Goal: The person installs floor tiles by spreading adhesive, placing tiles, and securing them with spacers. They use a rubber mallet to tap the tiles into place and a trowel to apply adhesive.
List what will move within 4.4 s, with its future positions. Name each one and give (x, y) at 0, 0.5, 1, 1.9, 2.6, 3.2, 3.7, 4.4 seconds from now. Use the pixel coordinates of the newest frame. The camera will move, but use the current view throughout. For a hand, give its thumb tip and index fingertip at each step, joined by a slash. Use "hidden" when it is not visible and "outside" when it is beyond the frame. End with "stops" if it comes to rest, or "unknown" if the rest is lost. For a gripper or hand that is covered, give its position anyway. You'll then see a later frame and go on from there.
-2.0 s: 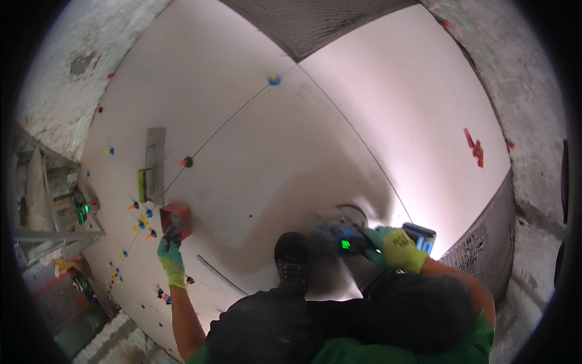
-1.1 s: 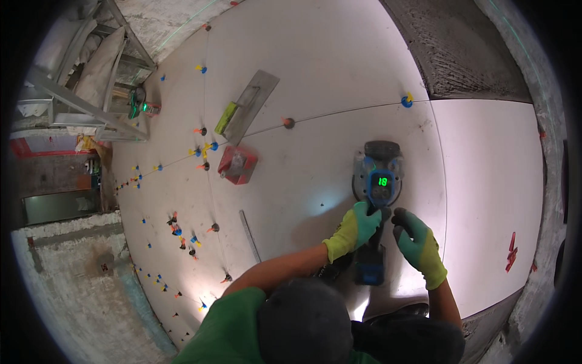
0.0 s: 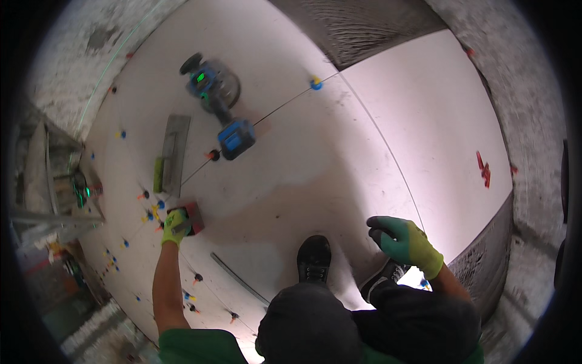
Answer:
small tile spacer: hidden hidden hidden (414, 150) hidden hidden (339, 84) (339, 82)
left hand: (192, 217)/(185, 217) (183, 219)/(178, 218) (146, 201)/(144, 204) (400, 149)/(407, 157) (352, 121)/(345, 120) (299, 57)/(300, 65) (300, 56)/(300, 68) (324, 81)/(333, 80)
right hand: (380, 233)/(374, 222) (373, 228)/(368, 219) (384, 216)/(376, 210) (424, 162)/(420, 154) (379, 106)/(376, 114) (346, 87)/(357, 100) (346, 84)/(351, 91) (344, 82)/(348, 91)

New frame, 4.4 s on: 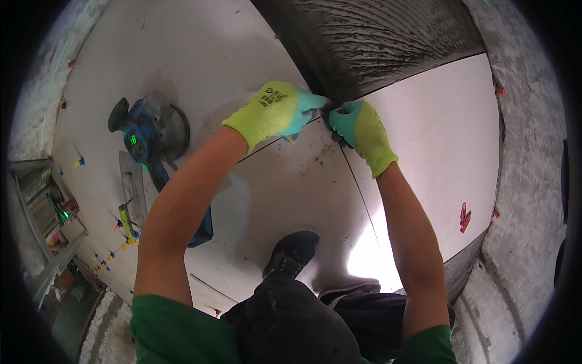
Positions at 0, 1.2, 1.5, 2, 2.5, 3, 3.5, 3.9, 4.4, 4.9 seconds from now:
right hand: (331, 116)/(335, 126) (330, 123)/(330, 133) (330, 122)/(330, 131) (329, 120)/(328, 130) (330, 120)/(327, 128) (334, 120)/(328, 131) (335, 120)/(330, 131) (333, 121)/(333, 141) (327, 115)/(322, 134) (330, 116)/(320, 133)

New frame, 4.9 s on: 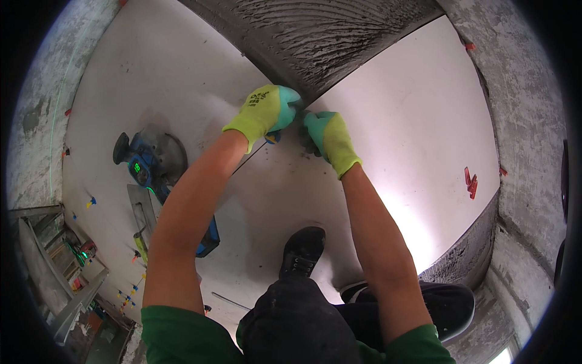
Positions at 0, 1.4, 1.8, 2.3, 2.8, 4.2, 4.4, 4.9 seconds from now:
left hand: (284, 108)/(295, 101) (292, 112)/(292, 114) (291, 113)/(284, 118) (287, 112)/(279, 113) (286, 109)/(278, 115) (285, 113)/(284, 117) stops

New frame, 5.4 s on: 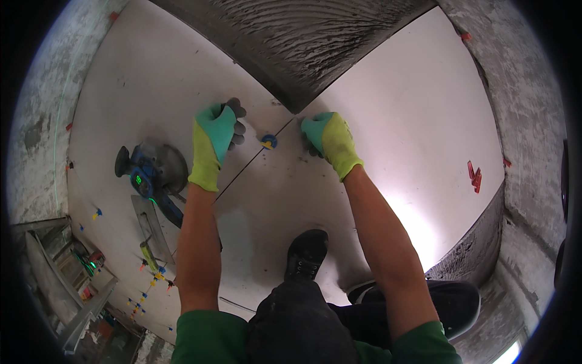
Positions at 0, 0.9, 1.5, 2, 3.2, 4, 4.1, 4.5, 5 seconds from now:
wooden-handled trowel: hidden hidden hidden (393, 322) (425, 326) (389, 203) (380, 189) (368, 179) (362, 174)
left hand: (234, 102)/(243, 113) (382, 204)/(398, 182) (371, 217)/(392, 196) (348, 234)/(365, 224) (372, 192)/(389, 175) (352, 251)/(366, 237) (351, 255)/(363, 242) stops
right hand: (305, 123)/(308, 137) (426, 227)/(433, 236) (448, 227)/(446, 231) (417, 325)/(416, 321) (423, 327)/(417, 322) (413, 202)/(415, 201) (399, 185)/(405, 191) (385, 170)/(392, 180) (377, 167)/(386, 175)

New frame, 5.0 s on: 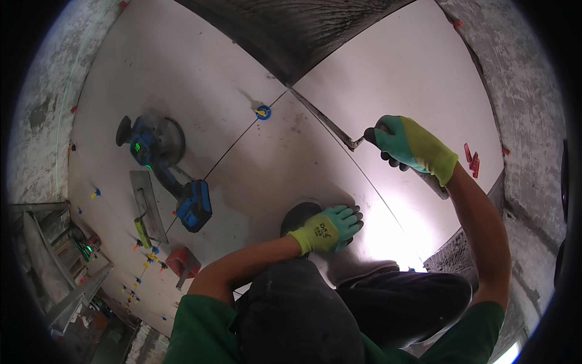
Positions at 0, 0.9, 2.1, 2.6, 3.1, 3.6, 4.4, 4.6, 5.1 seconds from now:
wooden-handled trowel: (355, 146) (366, 176) (378, 191) (377, 190) (398, 222) (397, 224) (416, 259) (425, 272) (440, 273)
left hand: (348, 238)/(360, 222) (345, 236)/(357, 223) (343, 235)/(354, 223) (342, 234)/(352, 222) (341, 235)/(350, 222) (340, 234)/(350, 222) (336, 230)/(348, 222) stops
right hand: (368, 135)/(379, 146) (382, 170)/(392, 177) (393, 188)/(400, 193) (393, 189)/(400, 192) (411, 220)/(417, 221) (410, 219)/(418, 221) (429, 256)/(433, 257) (435, 268)/(438, 274) (470, 309)/(468, 310)

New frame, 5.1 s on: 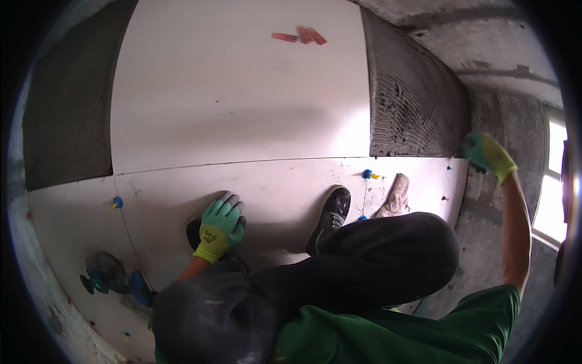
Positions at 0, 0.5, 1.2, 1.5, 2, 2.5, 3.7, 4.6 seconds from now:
wooden-handled trowel: (395, 150) (414, 136) (441, 107) (478, 155) (361, 200) (351, 198) (390, 207) (382, 208)
left hand: (240, 218)/(241, 204) (240, 214)/(240, 196) (204, 198)/(188, 172) (180, 139)/(168, 124) (216, 133)/(206, 115) (214, 136)/(203, 118) (210, 136)/(197, 115) (208, 134)/(196, 113)
right hand: (464, 149)/(465, 151) (420, 137)/(416, 141) (445, 115)/(436, 113) (489, 138)/(492, 123) (368, 198)/(350, 196) (357, 195)/(343, 193) (395, 205)/(390, 213) (385, 212)/(372, 208)

